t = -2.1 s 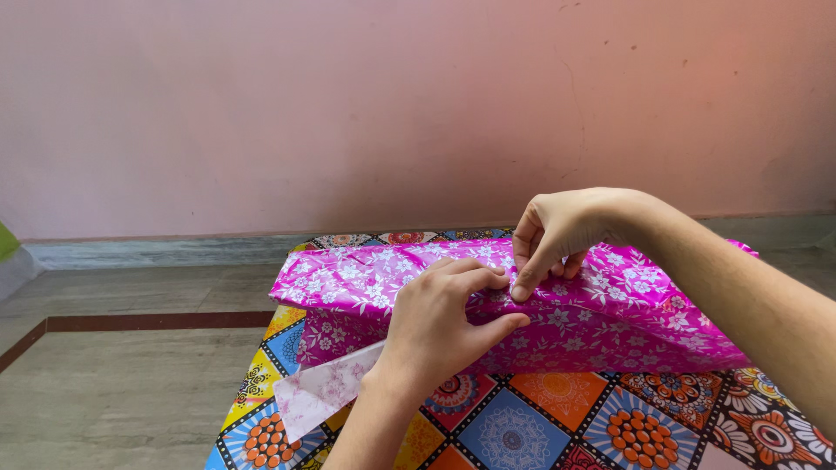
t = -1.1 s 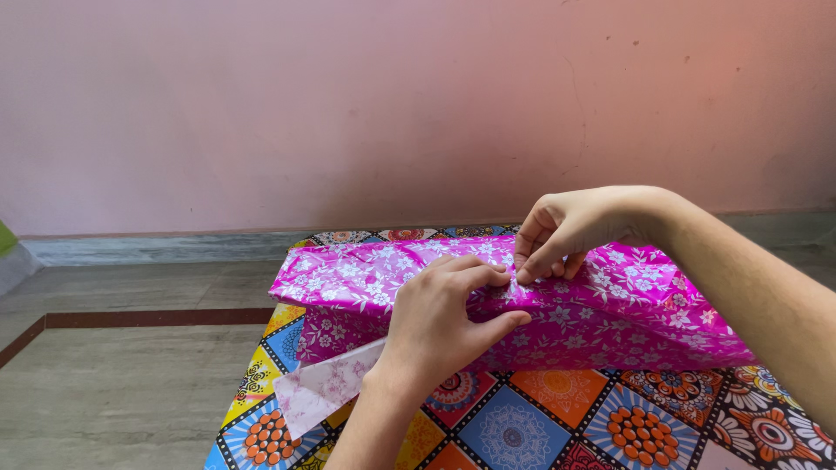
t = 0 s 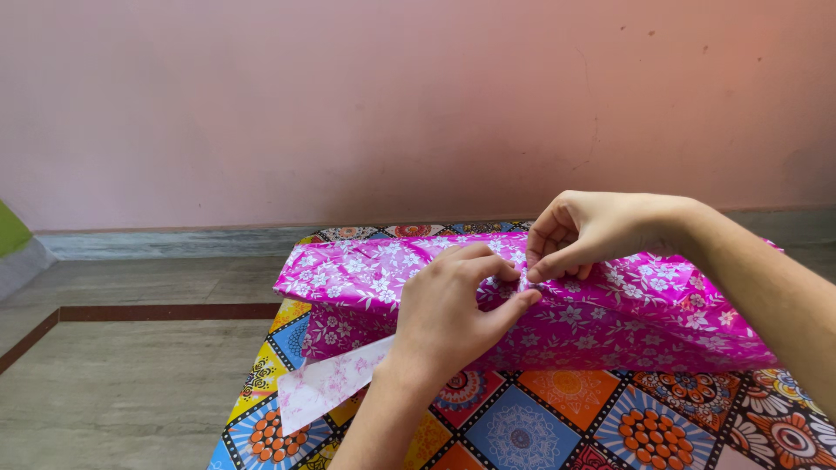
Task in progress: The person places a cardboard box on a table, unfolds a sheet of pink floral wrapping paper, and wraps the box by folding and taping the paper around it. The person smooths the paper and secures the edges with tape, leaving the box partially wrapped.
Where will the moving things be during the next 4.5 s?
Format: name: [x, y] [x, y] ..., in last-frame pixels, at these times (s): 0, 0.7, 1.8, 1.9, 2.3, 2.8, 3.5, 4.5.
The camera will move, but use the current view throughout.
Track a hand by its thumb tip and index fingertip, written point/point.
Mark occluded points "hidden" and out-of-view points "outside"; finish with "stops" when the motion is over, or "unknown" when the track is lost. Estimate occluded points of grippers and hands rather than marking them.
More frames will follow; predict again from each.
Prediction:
pink floral wrapping paper: [522, 298] [522, 301] [504, 292] [504, 292] [504, 292] [504, 292] [504, 292] [500, 298]
small piece of clear tape: hidden hidden hidden hidden hidden [735, 304] [769, 293] [619, 304]
left hand: [538, 296]/[510, 283] [526, 328]/[510, 288] [765, 424]/[758, 401] [820, 436]/[811, 396] [814, 356]/[798, 314] [798, 366]/[785, 329] [819, 365]/[804, 338] [604, 301]/[593, 287]
right hand: [523, 277]/[544, 283] [527, 289]/[539, 286] [810, 308]/[807, 312] outside/[832, 317] [829, 322]/[807, 323] [751, 296]/[750, 304] [793, 278]/[770, 284] [645, 316]/[646, 258]

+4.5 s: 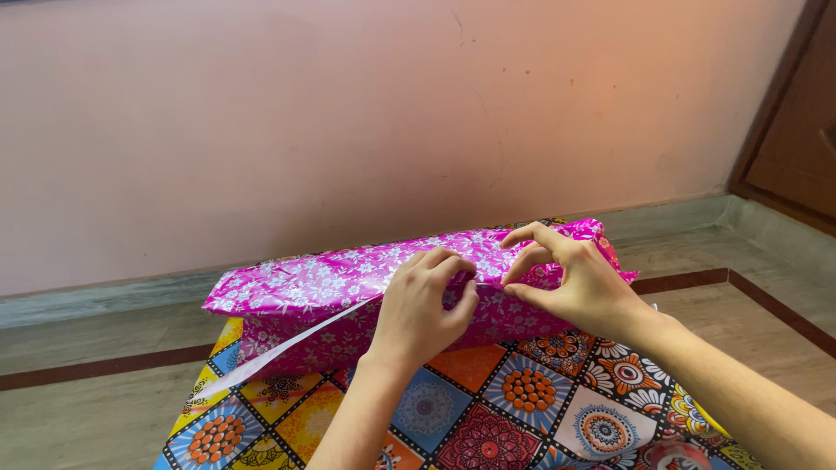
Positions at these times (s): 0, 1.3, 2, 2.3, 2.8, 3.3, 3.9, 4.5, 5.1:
small piece of clear tape: [489, 283] [486, 273] [479, 272] [479, 273] [478, 274] [479, 270] [485, 269] [484, 266] hidden
left hand: [476, 282]/[469, 273] [480, 276]/[474, 271] [475, 274]/[473, 270] [475, 274]/[473, 270] [473, 271]/[473, 268] [472, 271]/[470, 270] [487, 278]/[474, 273] [488, 281]/[469, 259] [476, 295]/[464, 256]
right hand: [508, 290]/[505, 245] [506, 262]/[492, 270] [496, 260]/[489, 272] [495, 261]/[490, 273] [481, 279]/[486, 270] [485, 276]/[485, 268] [490, 270]/[491, 265] [489, 269]/[489, 267] [482, 253]/[488, 256]

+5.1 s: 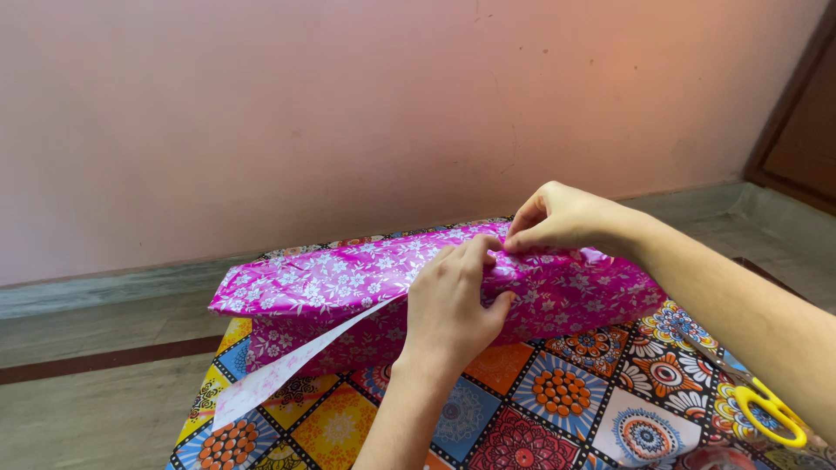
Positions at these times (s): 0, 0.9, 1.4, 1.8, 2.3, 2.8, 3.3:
small piece of clear tape: hidden hidden hidden hidden [643, 249] [667, 241] [647, 237]
left hand: [509, 293]/[496, 251] [727, 357]/[698, 308] [709, 314]/[674, 262] [705, 314]/[670, 272] [704, 317]/[671, 277] [719, 308]/[698, 272] [671, 414]/[682, 378]
right hand: [511, 247]/[516, 249] [757, 293]/[761, 295] [730, 288]/[715, 293] [688, 250]/[674, 254] [650, 244]/[648, 247] [685, 225]/[663, 231] [655, 235]/[659, 228]

